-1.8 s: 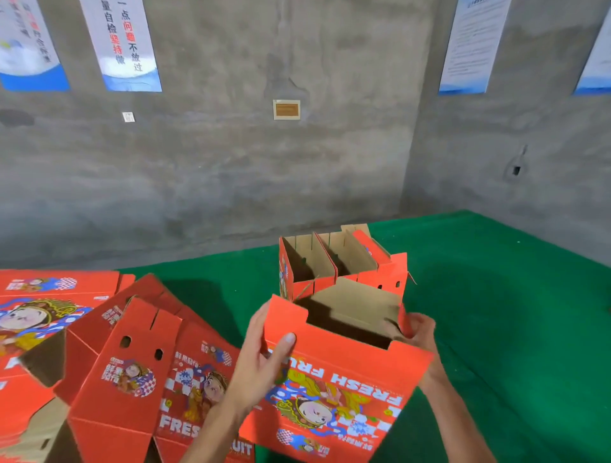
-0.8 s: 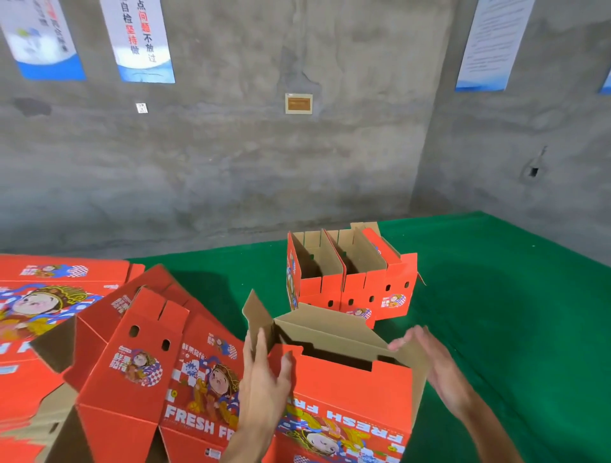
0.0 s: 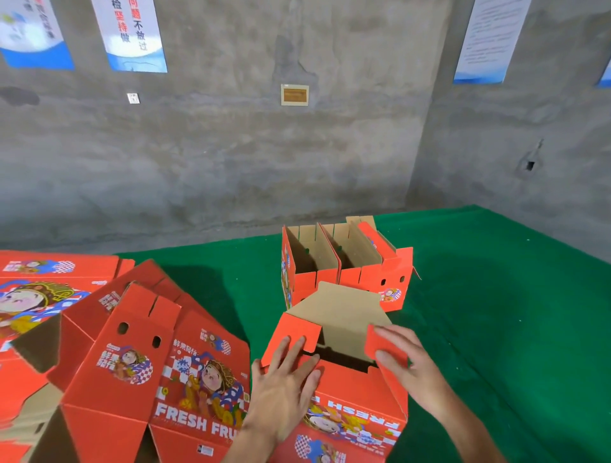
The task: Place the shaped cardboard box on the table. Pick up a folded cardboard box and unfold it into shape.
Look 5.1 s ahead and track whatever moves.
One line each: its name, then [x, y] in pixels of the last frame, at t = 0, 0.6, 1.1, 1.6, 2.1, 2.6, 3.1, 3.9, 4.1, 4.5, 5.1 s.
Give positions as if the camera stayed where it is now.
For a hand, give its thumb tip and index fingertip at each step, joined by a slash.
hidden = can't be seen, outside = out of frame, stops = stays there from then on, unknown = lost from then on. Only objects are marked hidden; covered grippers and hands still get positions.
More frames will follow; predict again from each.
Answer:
red cardboard fruit box: [336, 382] [337, 384] [329, 389] [326, 387] [290, 355] [234, 294] [200, 241] [264, 256] [268, 256] [264, 266] [264, 266]
red cardboard fruit box: [156, 375] [156, 375] [156, 375] [156, 375] [156, 375] [156, 375] [156, 375] [156, 375] [156, 375] [156, 375] [191, 373]
left hand: [315, 370]/[316, 348] [286, 359]/[287, 353] [284, 353]/[276, 330] [281, 344]/[270, 322] [255, 339]/[249, 317] [190, 325]/[171, 316] [189, 275]/[213, 273] [244, 266]/[262, 266] [252, 273]/[254, 267] [219, 291]/[221, 276] [139, 343]/[117, 332]
right hand: [378, 357]/[375, 330] [349, 367]/[371, 351] [404, 348]/[390, 353] [387, 395]/[384, 395] [346, 364]/[341, 343] [270, 333]/[264, 303] [229, 304]/[217, 292] [259, 303]/[260, 288] [265, 306]/[266, 292] [217, 341]/[214, 312] outside/[168, 392]

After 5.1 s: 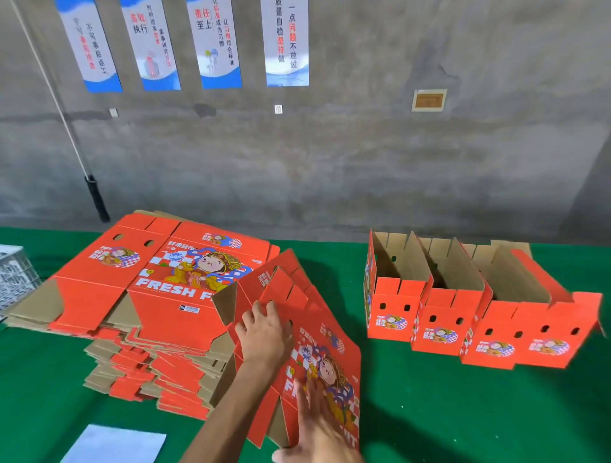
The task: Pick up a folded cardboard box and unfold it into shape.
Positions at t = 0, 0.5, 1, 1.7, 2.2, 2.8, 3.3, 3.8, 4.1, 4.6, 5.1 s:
red cardboard fruit box: [304, 358] [327, 348] [429, 356] [454, 403] [474, 419] [467, 414] [485, 427] [489, 429] [494, 439] outside outside
left hand: [288, 320]/[272, 306] [286, 302]/[294, 281] [373, 308]/[369, 319] [440, 406]/[438, 376] [452, 409]/[415, 357] [433, 389]/[406, 350] [444, 384]/[468, 351] [488, 351]/[464, 350] [480, 354]/[456, 336] [483, 363]/[493, 393] [496, 443]/[484, 392]
right hand: [282, 438]/[302, 370] [371, 349]/[373, 341] [460, 312]/[458, 301] [466, 328]/[509, 375] [477, 349]/[510, 397] [576, 365]/[576, 386] [582, 380]/[610, 352] [559, 369]/[561, 377] [534, 403]/[542, 365] [584, 395]/[539, 386] [541, 446]/[554, 420]

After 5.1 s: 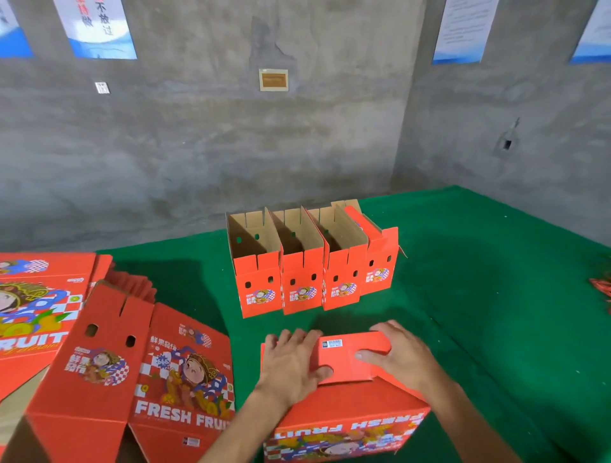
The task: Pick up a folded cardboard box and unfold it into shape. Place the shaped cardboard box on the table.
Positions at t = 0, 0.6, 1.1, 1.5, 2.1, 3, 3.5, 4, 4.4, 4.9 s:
red cardboard fruit box: [344, 401] [294, 376] [267, 376] [250, 313] [135, 185] [198, 253] [202, 263] stops
red cardboard fruit box: [134, 372] [134, 372] [134, 372] [134, 372] [134, 372] [134, 372] [134, 369] [122, 390] [139, 372] [216, 325]
left hand: [330, 367]/[321, 330] [272, 327]/[259, 313] [228, 337]/[227, 325] [180, 276]/[213, 288] [152, 259]/[127, 208] [196, 259]/[194, 254] [135, 304]/[144, 295] [82, 360]/[88, 339] [66, 358]/[89, 332] [159, 313]/[162, 305]
right hand: [356, 354]/[368, 330] [362, 369]/[366, 378] [336, 341]/[322, 330] [294, 284]/[273, 275] [195, 255]/[164, 235] [209, 309]/[202, 291] [142, 380]/[153, 339] outside/[138, 395] [185, 421]/[172, 394] [238, 290]/[241, 275]

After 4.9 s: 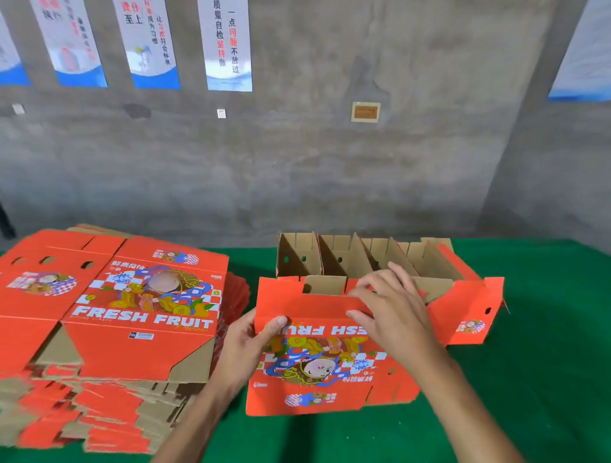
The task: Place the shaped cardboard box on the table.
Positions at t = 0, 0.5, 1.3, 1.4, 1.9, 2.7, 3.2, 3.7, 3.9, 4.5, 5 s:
red cardboard fruit box: [348, 344] [332, 371] [360, 394] [369, 395] [383, 401] [411, 399] [423, 411] [433, 419] [432, 415] [422, 424] [415, 412]
left hand: [284, 318]/[285, 312] [293, 381]/[284, 358] [333, 380]/[309, 331] [336, 378]/[298, 330] [322, 356]/[314, 330] [365, 362]/[328, 318] [365, 361]/[359, 321] [401, 373]/[404, 339] [381, 355]/[376, 309] [398, 365]/[393, 348] [401, 355]/[369, 326]
right hand: [351, 313]/[355, 299] [333, 347]/[357, 335] [355, 354]/[389, 364] [364, 348]/[395, 367] [413, 347]/[427, 358] [444, 339]/[449, 358] [453, 369]/[462, 341] [483, 334]/[471, 341] [476, 350]/[460, 334] [429, 368]/[431, 348] [480, 342]/[471, 359]

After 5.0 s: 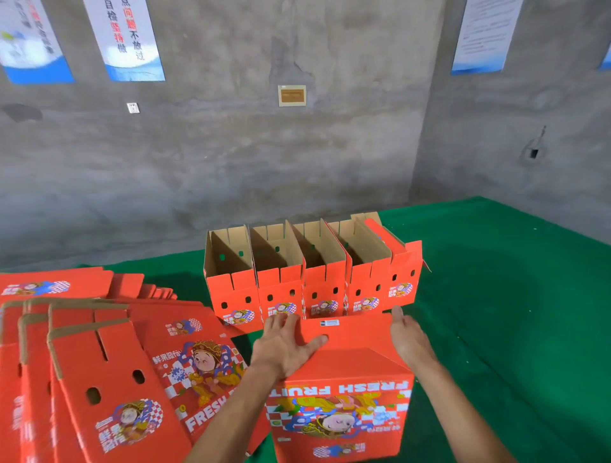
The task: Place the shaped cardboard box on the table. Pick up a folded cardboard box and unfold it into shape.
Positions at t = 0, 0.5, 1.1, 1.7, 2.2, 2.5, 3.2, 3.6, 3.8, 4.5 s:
red cardboard fruit box: [339, 387] [308, 386] [317, 381] [472, 297] [466, 289] [461, 289] [436, 304] stops
red cardboard fruit box: [153, 382] [153, 382] [153, 382] [153, 382] [153, 382] [153, 382] [155, 400] [125, 416] [122, 418] [146, 359]
left hand: [325, 334]/[297, 312] [272, 337]/[262, 320] [275, 321]/[274, 325] [426, 275]/[434, 275] [436, 299]/[450, 309] [437, 314]/[425, 306] [175, 375]/[167, 352] [94, 421]/[75, 376] [72, 408]/[50, 373] [178, 340]/[181, 333]
right hand: [395, 306]/[391, 322] [382, 365]/[370, 361] [396, 367]/[377, 357] [455, 339]/[444, 322] [440, 357]/[443, 338] [440, 341]/[437, 342] [219, 383]/[227, 360] outside/[162, 385] outside/[148, 394] [193, 341]/[186, 328]

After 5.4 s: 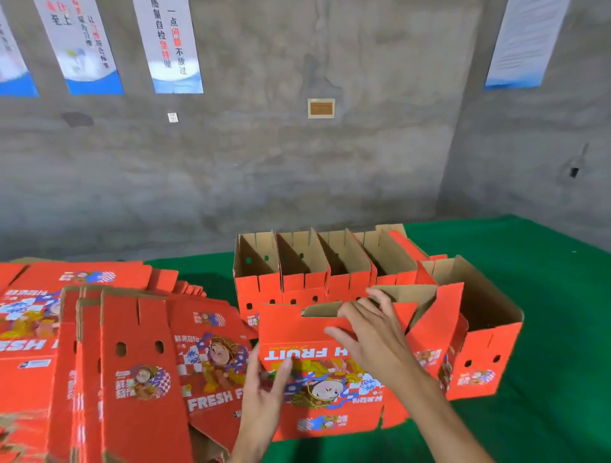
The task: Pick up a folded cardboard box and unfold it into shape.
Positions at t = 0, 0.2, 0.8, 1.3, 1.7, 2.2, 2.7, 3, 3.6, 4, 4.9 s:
red cardboard fruit box: [348, 368] [348, 364] [341, 391] [367, 397] [362, 388] [369, 385] [373, 384] [376, 387] [370, 390] [372, 399] [346, 390]
left hand: [291, 361]/[278, 337] [292, 362]/[271, 325] [327, 384]/[331, 363] [320, 366]/[293, 329] [314, 375]/[295, 341] [313, 402]/[334, 343] [323, 414]/[347, 360] [341, 364]/[332, 319] [343, 348]/[330, 340] [349, 364]/[315, 329] [285, 353]/[275, 351]
right hand: [328, 325]/[346, 320] [334, 327]/[351, 325] [318, 381]/[331, 365] [358, 340]/[376, 349] [396, 330]/[414, 324] [393, 356]/[381, 320] [413, 319]/[410, 307] [438, 313]/[416, 315] [392, 347]/[408, 322] [387, 353]/[419, 325] [413, 390]/[407, 373]

